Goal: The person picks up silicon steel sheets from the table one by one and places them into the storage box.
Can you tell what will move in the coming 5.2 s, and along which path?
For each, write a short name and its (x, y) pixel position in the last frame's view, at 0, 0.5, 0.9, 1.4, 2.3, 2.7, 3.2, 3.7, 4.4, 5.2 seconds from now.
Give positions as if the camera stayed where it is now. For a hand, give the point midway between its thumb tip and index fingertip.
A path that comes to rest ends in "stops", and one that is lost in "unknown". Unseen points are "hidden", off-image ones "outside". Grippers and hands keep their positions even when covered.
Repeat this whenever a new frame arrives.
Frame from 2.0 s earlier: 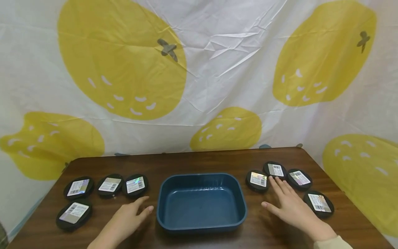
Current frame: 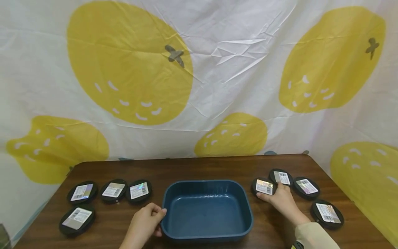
black round disc with label: (264, 187) (263, 187) (263, 187) (263, 188) (263, 189) (263, 185) (254, 183) (248, 185) (236, 190) (225, 199)
right hand: (260, 184) (258, 185) (257, 185) (257, 186) (257, 185) (257, 181) (248, 180) (243, 181) (232, 185) (222, 196)

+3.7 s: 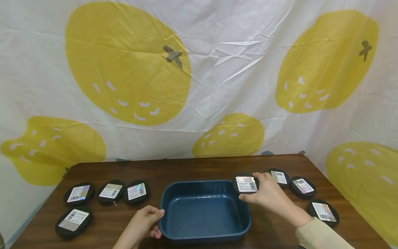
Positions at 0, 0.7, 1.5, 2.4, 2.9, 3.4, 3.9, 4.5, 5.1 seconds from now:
black round disc with label: (246, 185) (234, 189) (223, 199) (220, 205) (219, 208) (218, 209) stops
right hand: (240, 181) (230, 185) (219, 196) (217, 202) (216, 206) (215, 208) stops

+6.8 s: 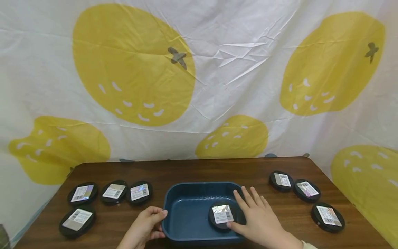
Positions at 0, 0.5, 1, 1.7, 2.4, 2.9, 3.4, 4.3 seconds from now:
right hand: (225, 201) (232, 199) (237, 198) (243, 200) (254, 202) (261, 202) (268, 204) (286, 199)

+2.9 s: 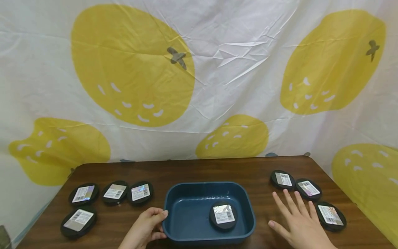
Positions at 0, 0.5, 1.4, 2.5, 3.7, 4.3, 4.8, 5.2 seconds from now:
right hand: (262, 201) (269, 203) (288, 198) (305, 200) (317, 208) (323, 212) stops

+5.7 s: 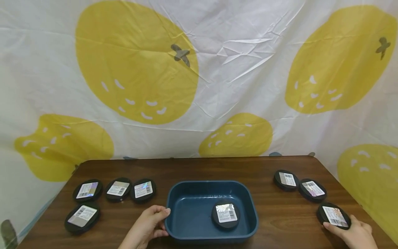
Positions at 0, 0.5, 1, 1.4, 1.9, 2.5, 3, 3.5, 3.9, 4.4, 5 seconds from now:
black round disc with label: (334, 216) (333, 217) (333, 215) (335, 214) (339, 212) (338, 210) (335, 206) (330, 203) (324, 202) (317, 201) (310, 201)
right hand: (326, 215) (324, 214) (322, 211) (324, 210) (327, 206) (326, 204) (324, 201) (319, 198) (313, 195) (308, 195) (302, 195)

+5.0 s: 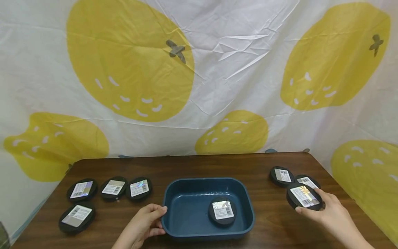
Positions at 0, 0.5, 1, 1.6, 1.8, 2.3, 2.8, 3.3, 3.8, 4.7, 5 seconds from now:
black round disc with label: (305, 197) (298, 196) (289, 194) (280, 194) (277, 194) (270, 194) (256, 193) (243, 195) (240, 195) (230, 198) (229, 197)
right hand: (297, 191) (290, 190) (282, 190) (273, 191) (270, 191) (264, 190) (250, 189) (238, 190) (234, 191) (226, 194) (225, 194)

